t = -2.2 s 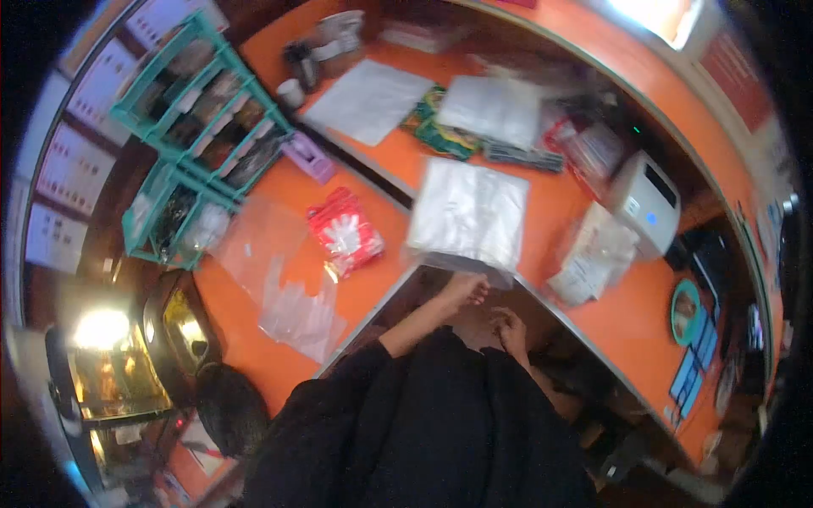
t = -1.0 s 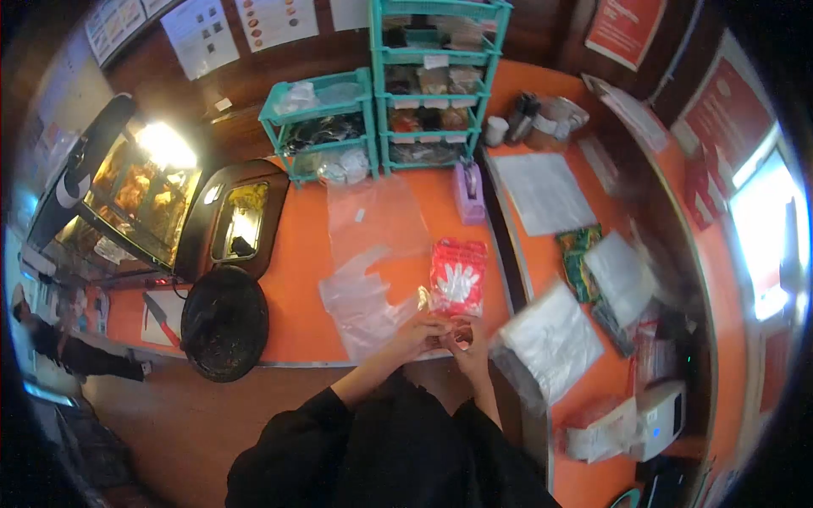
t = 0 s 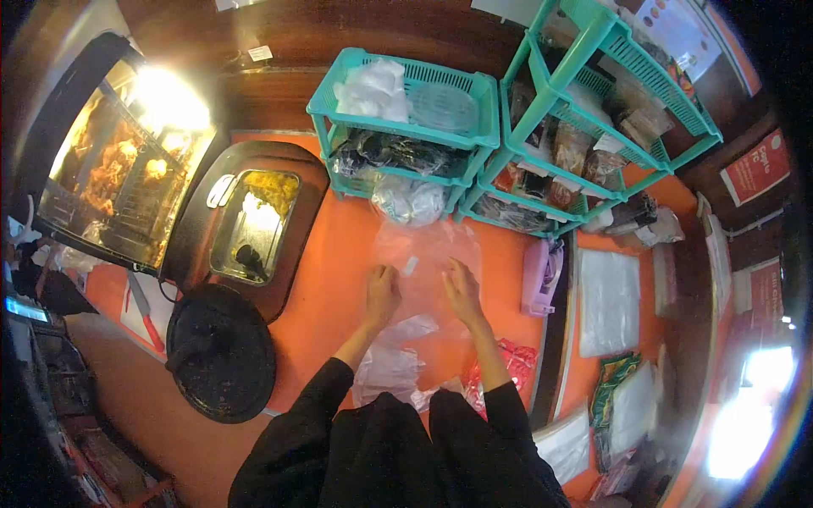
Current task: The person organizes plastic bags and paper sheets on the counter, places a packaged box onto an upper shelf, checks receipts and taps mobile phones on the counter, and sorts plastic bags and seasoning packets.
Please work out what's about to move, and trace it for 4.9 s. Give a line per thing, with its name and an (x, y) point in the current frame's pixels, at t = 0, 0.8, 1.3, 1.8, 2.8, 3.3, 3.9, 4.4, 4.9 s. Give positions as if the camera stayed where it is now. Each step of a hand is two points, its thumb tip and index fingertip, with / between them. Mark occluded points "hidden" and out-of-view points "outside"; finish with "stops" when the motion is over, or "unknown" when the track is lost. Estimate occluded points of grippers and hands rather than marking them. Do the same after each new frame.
large pack of clear plastic bags: (561, 447) (561, 447) (561, 447) (561, 447) (555, 456) (553, 458) (560, 467) stops
left hand: (393, 283)/(396, 276) (432, 273)/(428, 267) (406, 271)/(403, 260) (463, 314)/(447, 300) (513, 442)/(517, 440) (534, 425)/(531, 430) (555, 422)/(550, 428) (537, 436)/(537, 437) (538, 424)/(542, 429)
right hand: (446, 275)/(451, 259) (460, 258)/(442, 243) (466, 302)/(451, 296) (489, 447)/(498, 440) (539, 502)/(541, 499) (542, 499)/(541, 497) (558, 505)/(555, 504) (546, 501)/(545, 499) (559, 497)/(557, 493)

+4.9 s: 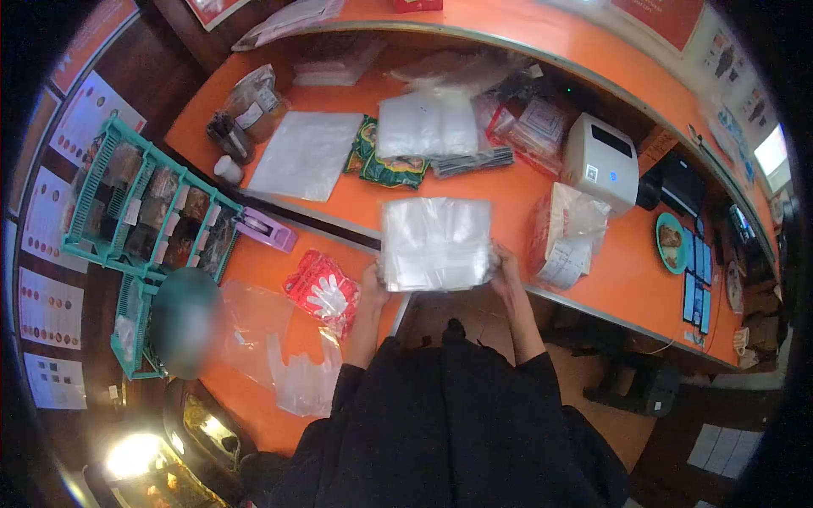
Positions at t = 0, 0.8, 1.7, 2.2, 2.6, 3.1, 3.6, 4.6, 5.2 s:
large pack of clear plastic bags: (436, 244) (439, 246) (441, 245) (386, 220) (286, 138) (305, 159) (302, 153) stops
single clear plastic bag: (310, 370) (310, 370) (310, 370) (310, 370) (310, 370) (310, 370) (327, 375) (257, 314) (337, 176)
left hand: (381, 258)/(387, 255) (383, 271)/(401, 259) (409, 248)/(408, 252) (362, 255)/(358, 240) (276, 162)/(268, 169) (296, 171)/(276, 190) (298, 409)/(302, 422) (232, 347)/(224, 340) (288, 188)/(298, 194)
right hand: (495, 238)/(485, 241) (500, 280)/(503, 267) (478, 238)/(495, 247) (412, 202)/(430, 185) (290, 105)/(300, 100) (318, 126)/(323, 115) (266, 199)/(261, 202) (220, 297)/(219, 296) (330, 111)/(336, 111)

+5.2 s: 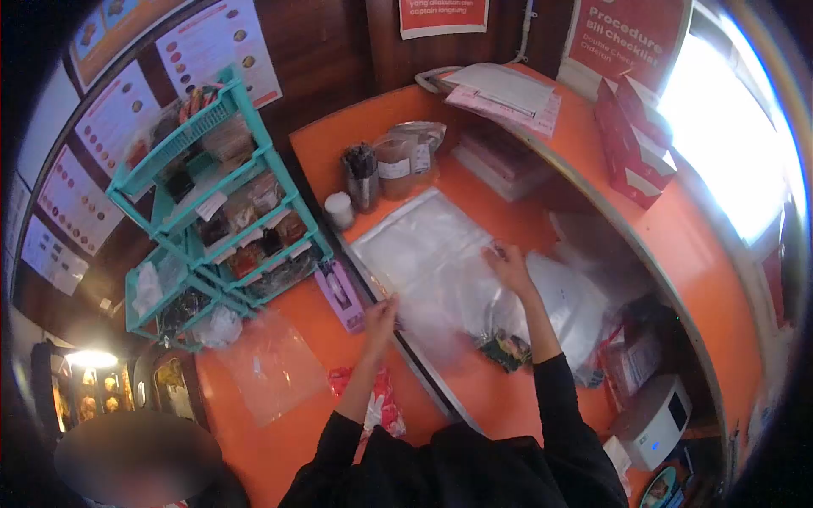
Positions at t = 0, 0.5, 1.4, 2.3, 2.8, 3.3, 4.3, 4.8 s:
single clear plastic bag: (447, 311) (498, 293) hidden hidden hidden hidden hidden hidden
bagged food box with receipt: (593, 476) (593, 476) (593, 476) (591, 481) (630, 506) outside (617, 492) (617, 492)
left hand: (396, 299)/(401, 309) (437, 256)/(430, 252) (425, 281)/(412, 265) (560, 468)/(566, 459) (617, 487)/(618, 477) (618, 502)/(618, 492) (588, 484)/(587, 475) (580, 491)/(580, 483)
right hand: (485, 248)/(489, 249) (495, 239)/(490, 239) (511, 284)/(517, 275) outside outside/(669, 503) (641, 503)/(642, 495) (692, 469)/(702, 465) (691, 468)/(697, 465)

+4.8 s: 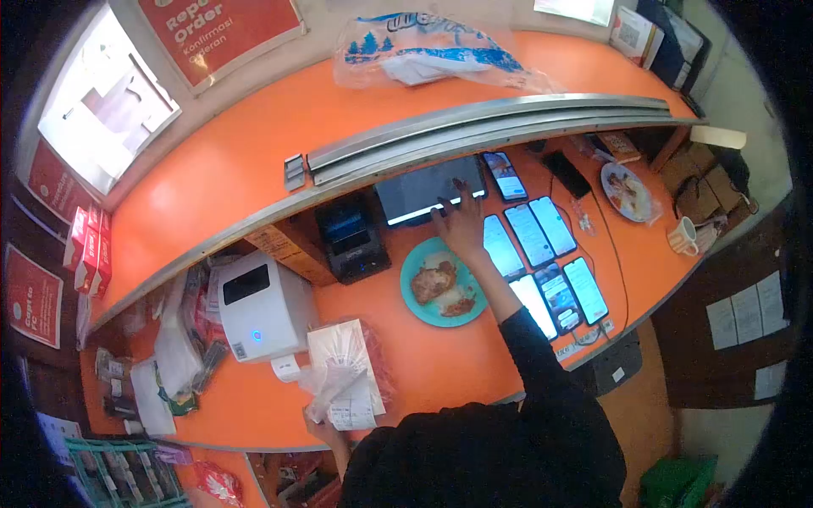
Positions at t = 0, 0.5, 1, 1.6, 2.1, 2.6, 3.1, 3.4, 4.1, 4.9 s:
pack of white plastic bags: (177, 356) (177, 356) (177, 356) (177, 356) (177, 356) (177, 356) (177, 356) (177, 356) (154, 371) (148, 420)
left hand: (322, 407)/(313, 402) (323, 405)/(318, 403) (325, 405)/(316, 403) (329, 407)/(319, 402) (338, 406)/(330, 403) (343, 400)/(339, 396) (258, 446)/(256, 439) (226, 456)/(226, 452) (161, 403)/(139, 397) (135, 431)/(138, 420)
right hand: (437, 212)/(444, 196) (510, 208)/(523, 192) (503, 202)/(516, 182) (498, 190)/(525, 167) (382, 259)/(378, 251) (319, 420)/(313, 416) (211, 433)/(211, 433) (185, 348)/(192, 333) (144, 354)/(148, 354) (144, 381)/(142, 366)

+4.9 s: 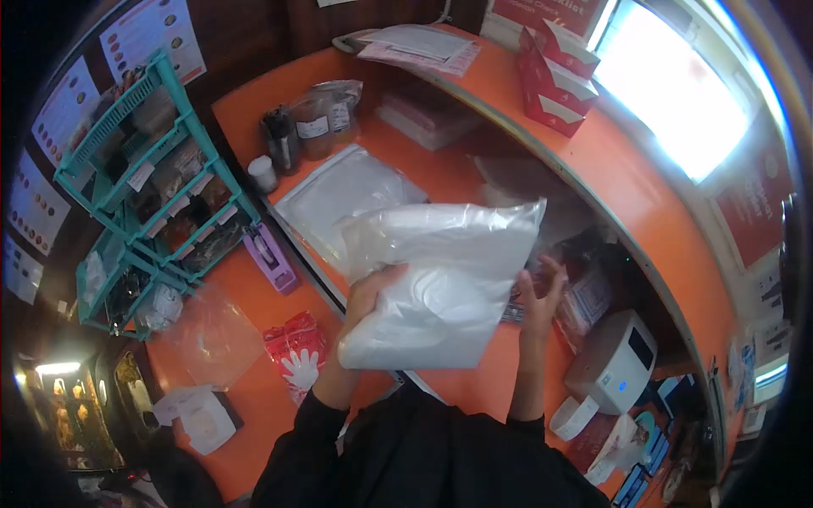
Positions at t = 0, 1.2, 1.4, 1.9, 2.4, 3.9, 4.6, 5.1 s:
pack of white plastic bags: (434, 286) (443, 117) (429, 99) (425, 97) (412, 93) (412, 93) hidden hidden
pack of translucent plastic bags: (523, 188) (523, 188) (523, 188) (523, 188) (523, 188) (423, 227) (434, 94) (418, 91)
left hand: (399, 269)/(403, 254) (368, 184)/(383, 175) (366, 182)/(385, 175) (373, 184)/(389, 181) (372, 183)/(388, 180) (387, 209)/(412, 215) (406, 189)/(425, 194) (410, 193)/(422, 192)
right hand: (522, 273)/(531, 256) (491, 111)/(481, 110) (469, 90)/(459, 89) (462, 104)/(464, 89) (474, 142)/(479, 129) (445, 211)/(444, 221) (462, 102)/(461, 105) (445, 84)/(449, 83)

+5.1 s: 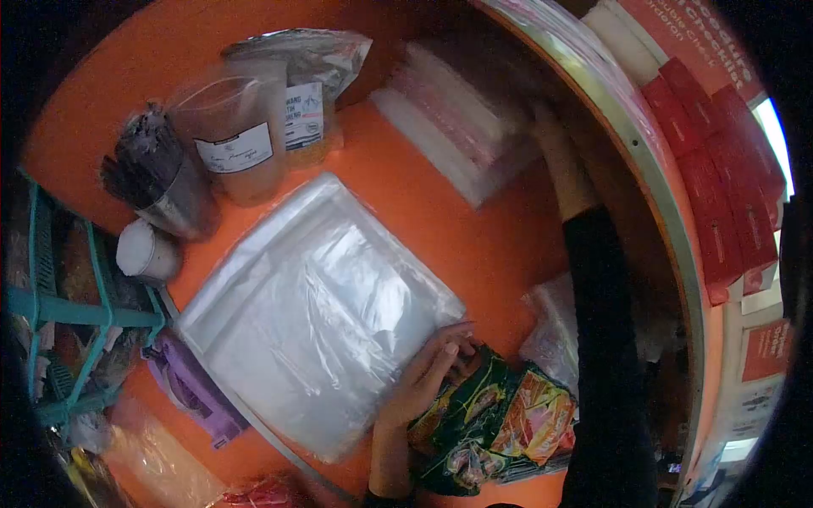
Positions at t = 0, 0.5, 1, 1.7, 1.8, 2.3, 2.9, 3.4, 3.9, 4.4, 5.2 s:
pack of translucent plastic bags: (476, 83) (502, 106) (502, 106) (502, 106) (502, 106) (502, 106) (502, 106) hidden hidden hidden hidden
floppy pack of translucent plastic bags: (559, 311) (559, 311) (559, 311) (580, 318) (578, 317) (494, 357) (457, 411) (559, 279) (475, 82) (456, 91) (514, 99)
left hand: (453, 346)/(469, 331) (458, 343)/(473, 327) (462, 344)/(475, 326) (552, 421)/(550, 383) (561, 406)/(564, 376) (472, 337)/(504, 318) (436, 340)/(449, 315) (376, 331)/(407, 310) (388, 325)/(405, 309) (385, 324)/(404, 310) (393, 327)/(406, 306)
right hand: (525, 85)/(523, 81) (576, 222)/(577, 200) (612, 345)/(639, 324) (634, 330)/(652, 329) (629, 330)/(655, 327) (512, 485)/(531, 477) (537, 456)/(511, 441) (601, 349)/(573, 331) (565, 91)/(547, 86) (498, 113)/(506, 96) (593, 259)/(580, 238)

